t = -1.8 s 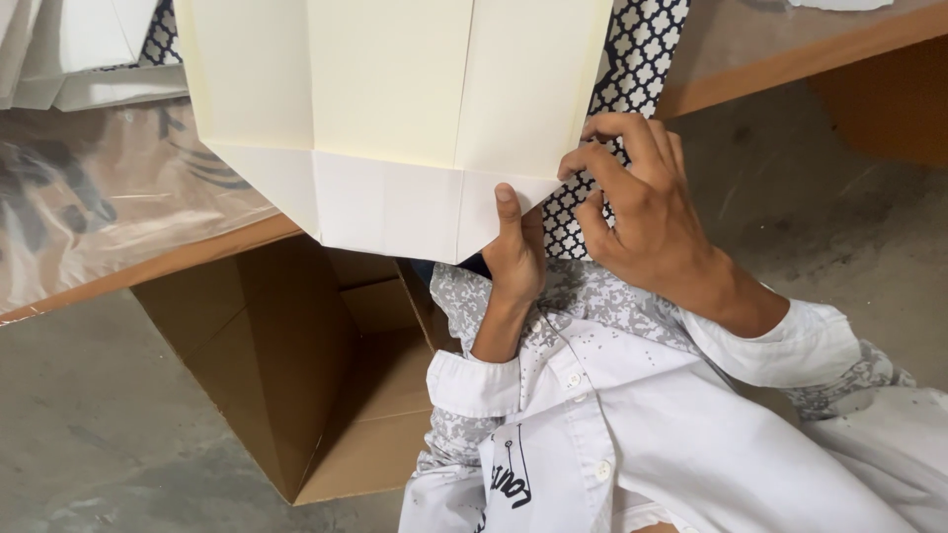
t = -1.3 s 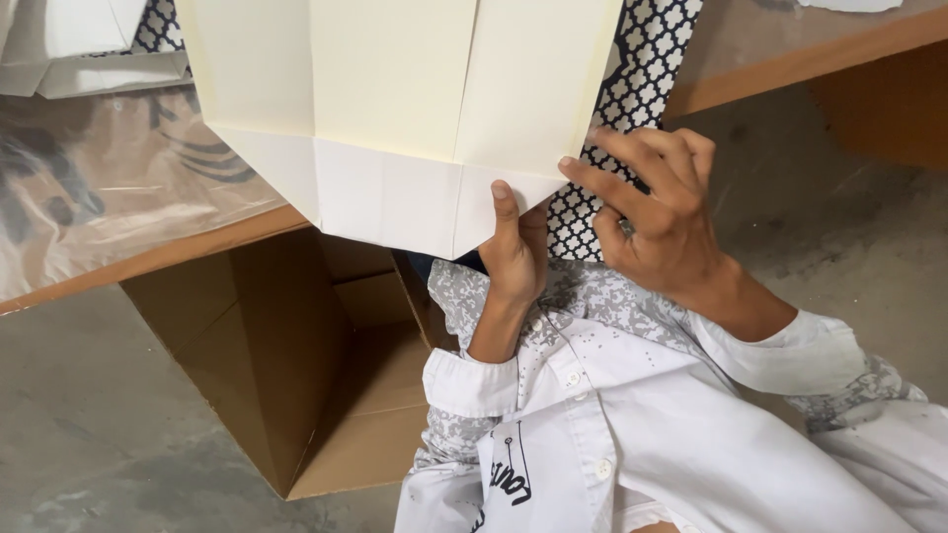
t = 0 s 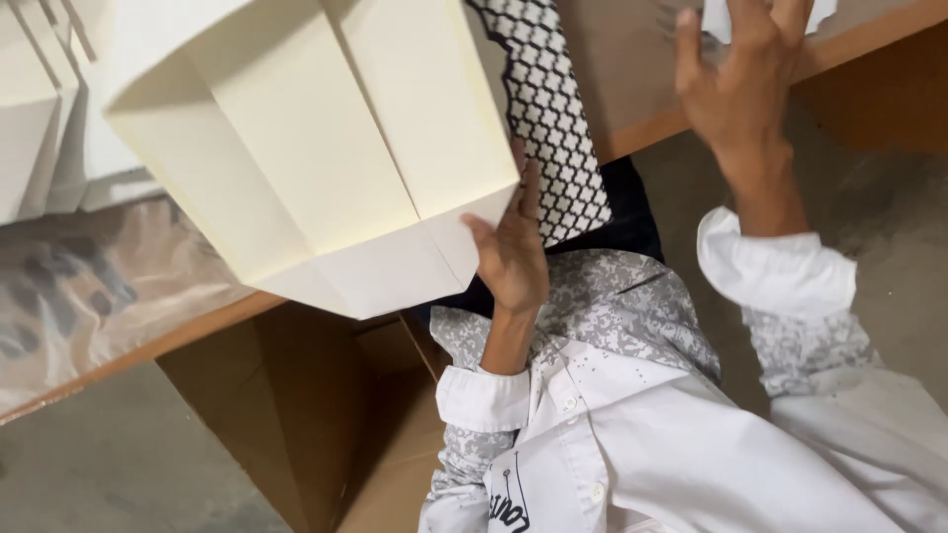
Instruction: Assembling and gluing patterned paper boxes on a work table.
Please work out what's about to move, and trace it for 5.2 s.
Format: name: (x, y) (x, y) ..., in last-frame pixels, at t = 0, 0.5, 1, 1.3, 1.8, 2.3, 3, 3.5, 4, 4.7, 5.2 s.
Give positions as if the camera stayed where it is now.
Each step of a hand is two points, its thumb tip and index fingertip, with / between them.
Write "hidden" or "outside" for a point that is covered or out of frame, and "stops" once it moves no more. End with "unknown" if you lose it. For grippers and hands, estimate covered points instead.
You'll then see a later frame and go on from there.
navy-patterned paper box with cream interior: (363, 148) (371, 115) (374, 115) (379, 107) (376, 110) (375, 117) (382, 122) (391, 125) (393, 120) stops
left hand: (468, 221)/(486, 164) (527, 254)/(514, 223) (455, 196)/(443, 198) (465, 175)/(460, 182) (476, 151)/(479, 159) (475, 149)/(479, 157) (476, 152)/(481, 159) (484, 159)/(485, 167) (487, 162)/(488, 170) (489, 145)/(490, 156) (485, 144)/(488, 152)

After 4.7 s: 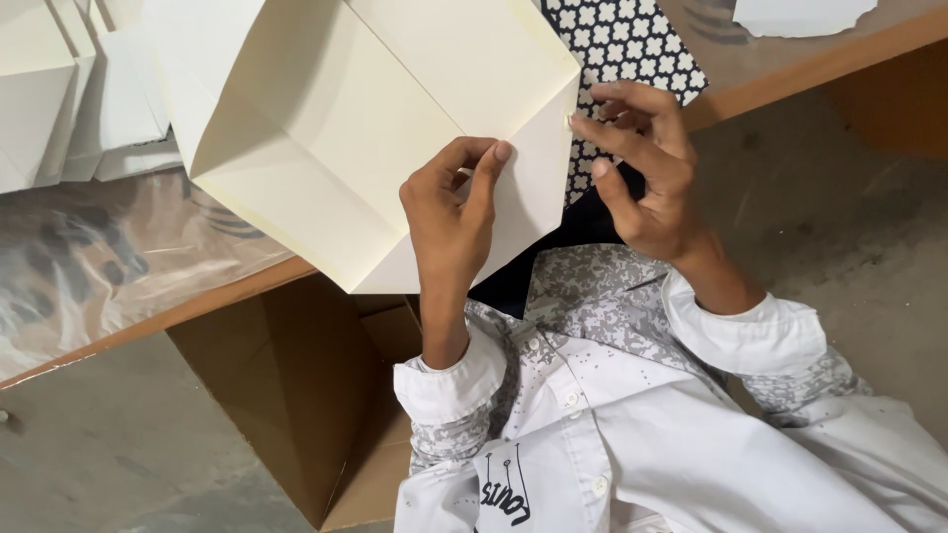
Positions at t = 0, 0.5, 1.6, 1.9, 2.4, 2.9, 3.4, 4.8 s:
navy-patterned paper box with cream interior: (403, 110) (399, 113) (397, 108) (393, 110) (402, 106) (408, 102) (408, 103) (337, 130)
left hand: (500, 143)/(501, 154) (496, 142)/(499, 150) (494, 145)/(495, 149) (492, 140)/(497, 147) (498, 135)/(503, 143) (504, 128)/(507, 140) (505, 128)/(507, 137) (462, 76)/(460, 50)
right hand: (598, 161)/(578, 126) (600, 215)/(561, 210) (587, 145)/(563, 101) (603, 222)/(556, 222) (612, 118)/(574, 96) (598, 164)/(641, 66) (600, 169)/(638, 73) (635, 172)/(656, 110)

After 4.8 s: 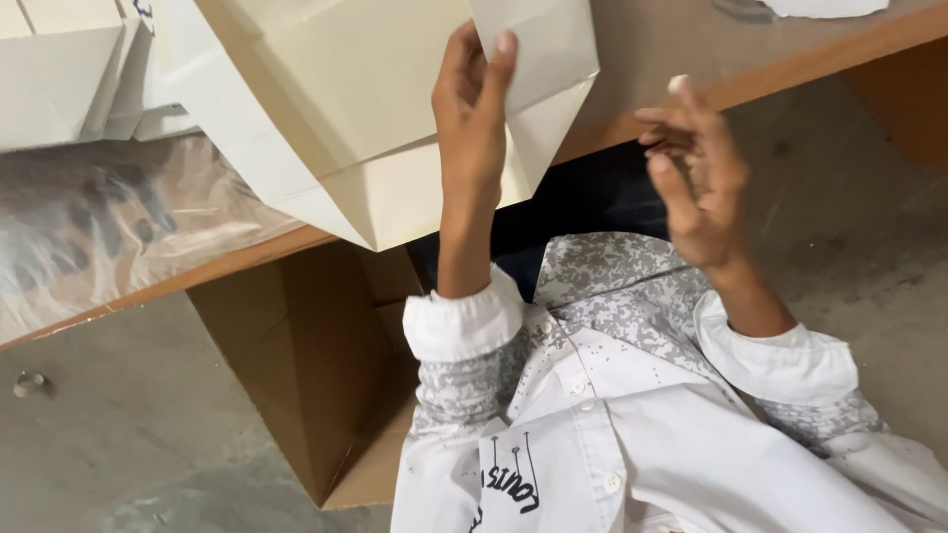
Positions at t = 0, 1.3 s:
navy-patterned paper box with cream interior: (378, 96) (397, 90)
left hand: (501, 47)/(500, 24) (526, 89)/(527, 105)
right hand: (667, 153)/(692, 89) (577, 203)/(571, 157)

